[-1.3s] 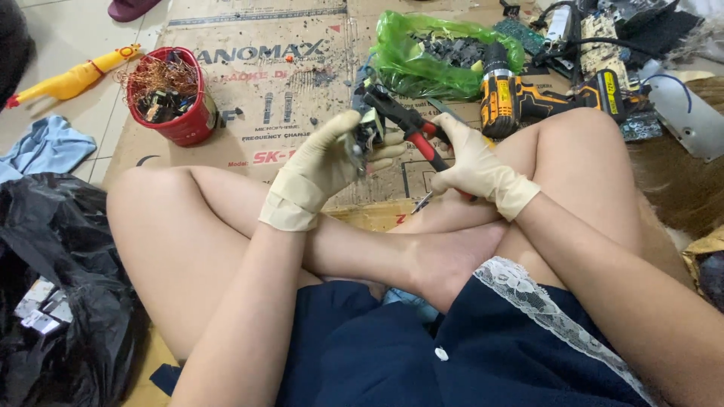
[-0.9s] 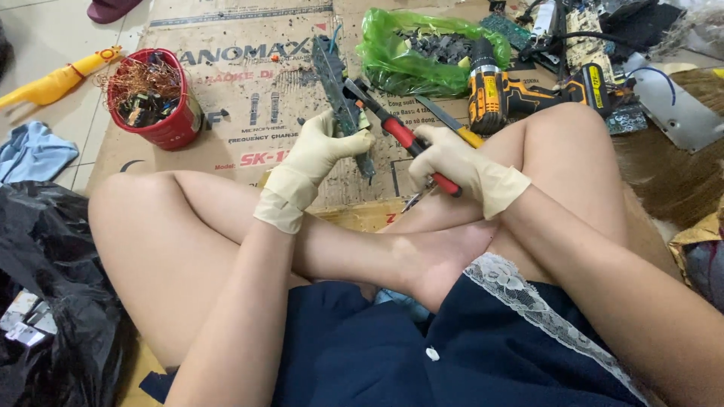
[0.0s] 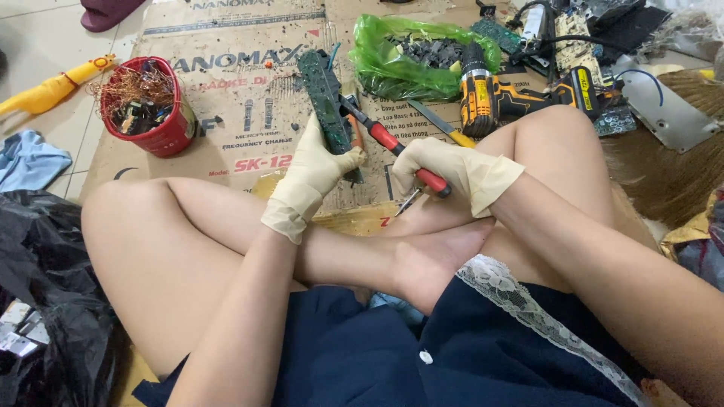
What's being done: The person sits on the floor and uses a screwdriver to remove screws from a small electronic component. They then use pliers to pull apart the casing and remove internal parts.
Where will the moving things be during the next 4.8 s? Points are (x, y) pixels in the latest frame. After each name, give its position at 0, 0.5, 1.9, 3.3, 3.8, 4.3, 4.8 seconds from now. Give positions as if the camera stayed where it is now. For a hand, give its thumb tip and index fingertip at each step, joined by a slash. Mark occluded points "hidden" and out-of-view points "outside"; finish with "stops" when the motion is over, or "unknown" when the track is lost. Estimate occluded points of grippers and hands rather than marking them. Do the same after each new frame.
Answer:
red and black pliers: (386, 138) (411, 160) (398, 149) (387, 140) (399, 152) (398, 164) (400, 120)
green circuit board: (328, 109) (347, 107) (323, 119) (335, 135) (333, 120) (341, 115) (338, 101)
left hand: (359, 147)/(336, 112) (337, 138)/(321, 82) (368, 162)/(351, 131) (342, 140)/(344, 124) (370, 155)/(339, 116) (339, 138)/(325, 74) (321, 104)/(349, 102)
right hand: (407, 203)/(399, 185) (436, 156)/(424, 177) (413, 204)/(406, 177) (427, 200)/(421, 132) (421, 206)/(415, 169) (418, 164)/(412, 183) (415, 180)/(408, 147)

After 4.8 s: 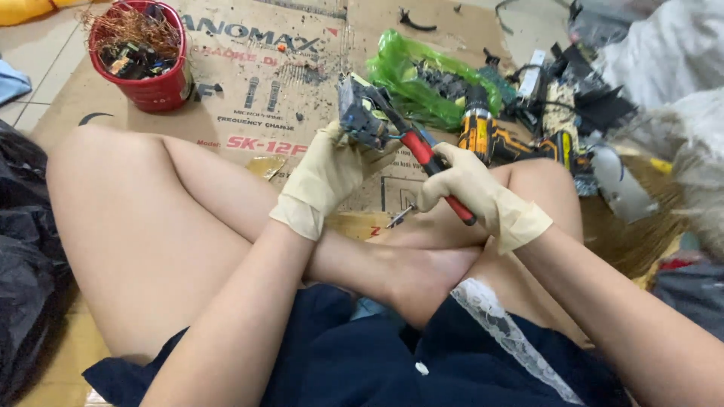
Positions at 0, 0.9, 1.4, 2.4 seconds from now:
red and black pliers: (419, 147) (419, 157) (422, 146) (437, 180)
green circuit board: (362, 113) (353, 98) (368, 109) (374, 149)
left hand: (345, 111)/(370, 117) (403, 151)/(353, 82) (362, 136)/(313, 106) (366, 176)/(378, 129)
right hand: (419, 206)/(418, 174) (434, 174)/(418, 178) (425, 186)/(423, 180) (451, 187)/(449, 206)

